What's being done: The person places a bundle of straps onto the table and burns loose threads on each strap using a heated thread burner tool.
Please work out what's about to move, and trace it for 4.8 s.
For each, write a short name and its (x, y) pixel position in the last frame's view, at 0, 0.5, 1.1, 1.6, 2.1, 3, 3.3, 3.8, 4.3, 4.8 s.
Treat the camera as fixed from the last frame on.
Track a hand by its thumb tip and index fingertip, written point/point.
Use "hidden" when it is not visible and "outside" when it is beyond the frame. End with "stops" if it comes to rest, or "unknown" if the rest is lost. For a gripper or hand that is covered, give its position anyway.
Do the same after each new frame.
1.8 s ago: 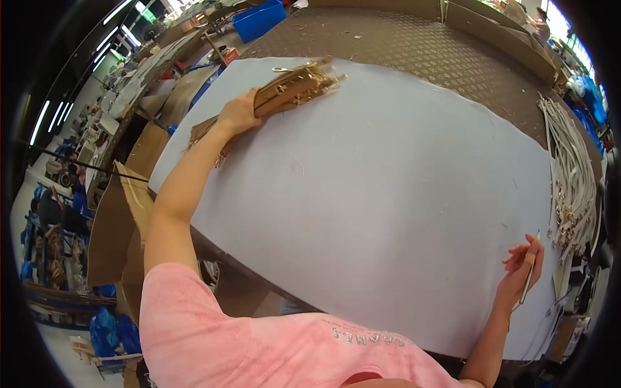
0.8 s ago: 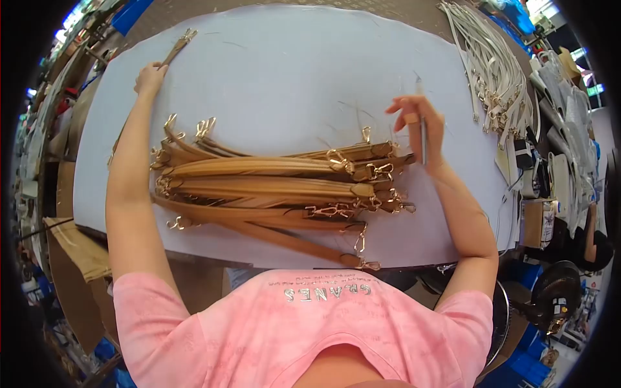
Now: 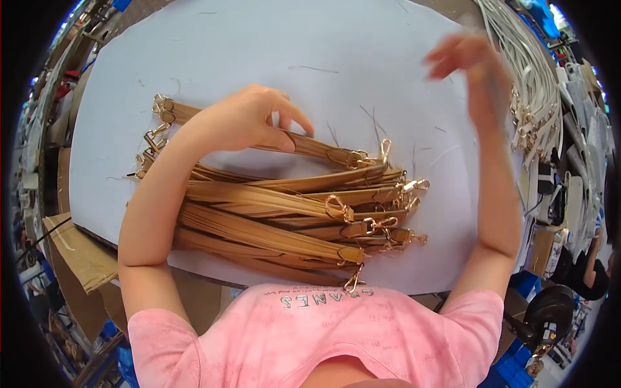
silver thread burner pen: (497, 102) (456, 149) (444, 93) (439, 123) (414, 131) (397, 146) (396, 148) (391, 148) (403, 148) (412, 144)
tan strap with gold clasps: (267, 138) (265, 128) (272, 99) (270, 111) (267, 111) (279, 102) (276, 104) (282, 102) (278, 105) (259, 120)
left hand: (288, 149)/(307, 133) (308, 146)/(310, 129) (328, 119)/(338, 111) (321, 138)/(329, 123) (321, 129)/(328, 120) (338, 130)/(343, 121) (331, 130)/(343, 124) (337, 133)/(335, 135) (343, 109)/(346, 104) (329, 126)/(334, 117)
right hand: (462, 55)/(446, 41) (440, 145)/(421, 136) (476, 67)/(419, 74) (419, 100)/(396, 85) (384, 116)/(373, 105) (375, 147)/(383, 137) (374, 150)/(378, 142) (376, 145)/(373, 133) (380, 141)/(372, 127) (375, 132)/(369, 118)

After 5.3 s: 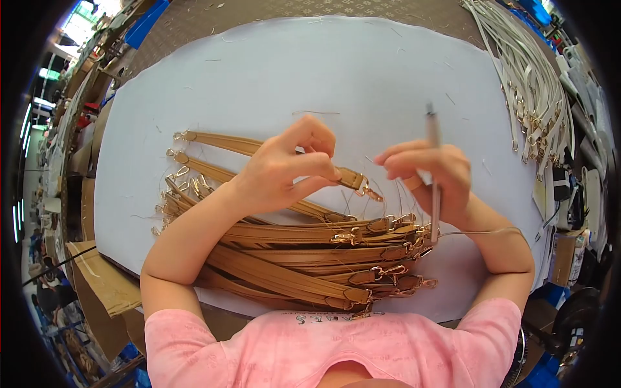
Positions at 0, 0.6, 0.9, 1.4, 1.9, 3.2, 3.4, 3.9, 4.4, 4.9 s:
silver thread burner pen: (436, 173) (407, 185) (397, 182) (392, 187) (415, 165) (404, 172) (407, 172) (406, 169) (410, 157) (411, 161)
tan strap with gold clasps: (277, 155) (275, 168) (268, 172) (262, 168) (272, 158) (272, 157) (274, 158) (270, 173) (272, 163) (275, 158)
left hand: (333, 180)/(336, 173) (331, 188)/(345, 177) (335, 178)/(348, 151) (336, 166)/(343, 137) (340, 183)/(338, 159) (342, 190)/(327, 169) (343, 186)/(327, 168) (339, 173)/(341, 159) (337, 167)/(339, 150) (341, 177)/(341, 160)
right hand: (396, 167)/(389, 159) (384, 192)/(374, 183) (380, 185)/(368, 171) (379, 186)/(369, 176) (369, 173)/(376, 146) (358, 191)/(363, 158) (363, 187)/(367, 158) (362, 180)/(368, 156) (367, 166)/(372, 135) (365, 176)/(376, 150)

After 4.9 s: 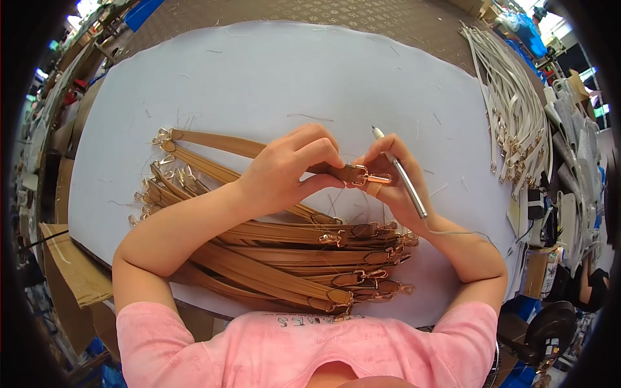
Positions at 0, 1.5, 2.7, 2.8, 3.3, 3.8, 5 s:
silver thread burner pen: (401, 172) (395, 165) (390, 169) (390, 169) (408, 152) (424, 160) (402, 187)
tan strap with gold clasps: (272, 155) (263, 149) (263, 149) (262, 148) (262, 147) (269, 155) (269, 170)
right hand: (356, 182)/(369, 159) (360, 169)/(365, 168) (351, 170)/(362, 168) (352, 170)/(360, 169) (377, 148)/(380, 147) (405, 163)/(403, 158) (367, 194)/(375, 192)

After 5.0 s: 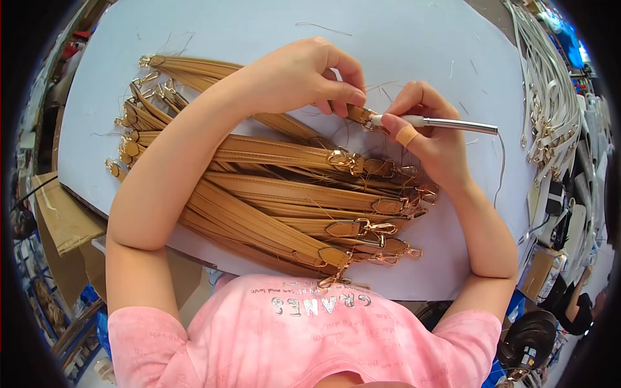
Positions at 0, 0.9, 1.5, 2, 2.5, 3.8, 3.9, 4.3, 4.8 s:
silver thread burner pen: (433, 122) (436, 119) (452, 150) (418, 138) (498, 134) (435, 130) (435, 130) (443, 127) (438, 124)
tan strap with gold clasps: (262, 80) (268, 80) (266, 64) stops
tan strap with gold clasps: (243, 147) (243, 147) (243, 147) (260, 134) (253, 106) (248, 96) (249, 97) (249, 88) (247, 89)
left hand: (365, 99)/(353, 102) (374, 81)/(351, 99) (372, 41)/(391, 13) (361, 84)/(367, 70) (341, 123)/(351, 115) (370, 97)/(360, 110) (373, 94)/(362, 110) (358, 115)/(359, 102) (359, 105)/(356, 94)
right hand: (386, 122)/(396, 121) (389, 116)/(398, 112) (401, 120)/(406, 110) (391, 132)/(394, 125) (505, 97)/(445, 73) (387, 124)/(398, 123) (387, 124)/(398, 123) (395, 119)/(406, 120) (389, 118)/(400, 115)

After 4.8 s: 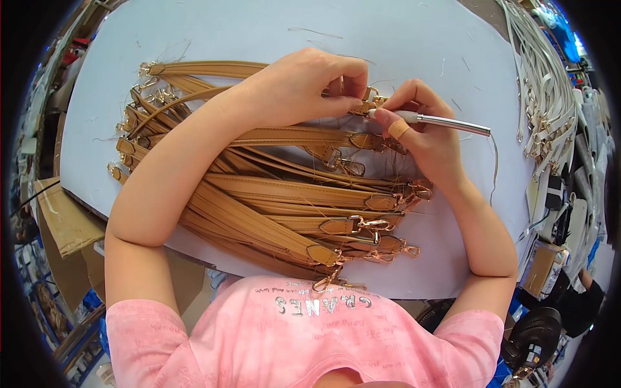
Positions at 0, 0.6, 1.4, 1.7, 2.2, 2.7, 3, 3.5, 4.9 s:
silver thread burner pen: (428, 119) (466, 95) (420, 124) (419, 124) (421, 114) (418, 117) (417, 116) (433, 105) (425, 104)
tan strap with gold clasps: (243, 93) (251, 95) (246, 121) (247, 120) (250, 122) (250, 123) (250, 123) (255, 94) (252, 69)
tan strap with gold clasps: hidden hidden hidden hidden (265, 146) (265, 146) (265, 146) (265, 146) (248, 91)
left hand: (350, 104)/(346, 94) (335, 98)/(329, 89) (332, 127)/(331, 113) (332, 124)/(329, 112) (335, 110)/(335, 109) (332, 120)/(329, 121) unknown
right hand: (380, 116)/(390, 113) (441, 80)/(438, 72) (374, 129)/(389, 123) (373, 129)/(385, 125) (375, 115)/(384, 113) (373, 118)/(382, 114) (372, 119)/(381, 114) (395, 100)/(399, 103) (382, 101)/(388, 102)

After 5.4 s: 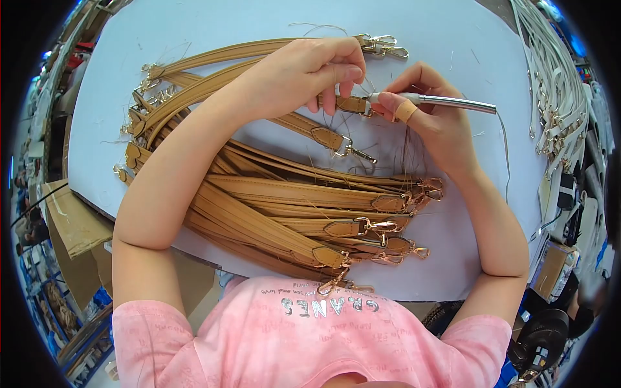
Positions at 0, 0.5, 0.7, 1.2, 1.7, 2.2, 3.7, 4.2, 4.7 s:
silver thread burner pen: (431, 100) (433, 108) (430, 110) (429, 110) (472, 100) (451, 102) (429, 104) (448, 101) (468, 99)
tan strap with gold clasps: (247, 89) (239, 90) (241, 91) (243, 91) (252, 122) (247, 118) (253, 123) (252, 123) (247, 90)
left hand: (359, 76)/(355, 84) (353, 101)/(342, 96) (357, 97)/(343, 92) (361, 91)/(344, 88) (348, 128)/(343, 104) (362, 121)/(362, 111) (351, 92)/(344, 100) (350, 95)/(345, 101) (342, 105)/(345, 87)
right hand: (386, 96)/(391, 96) (390, 107)/(398, 107) (383, 114)/(393, 109) (383, 113)/(392, 108) (440, 88)/(443, 90) (422, 94)/(429, 101) (382, 107)/(391, 101) unknown

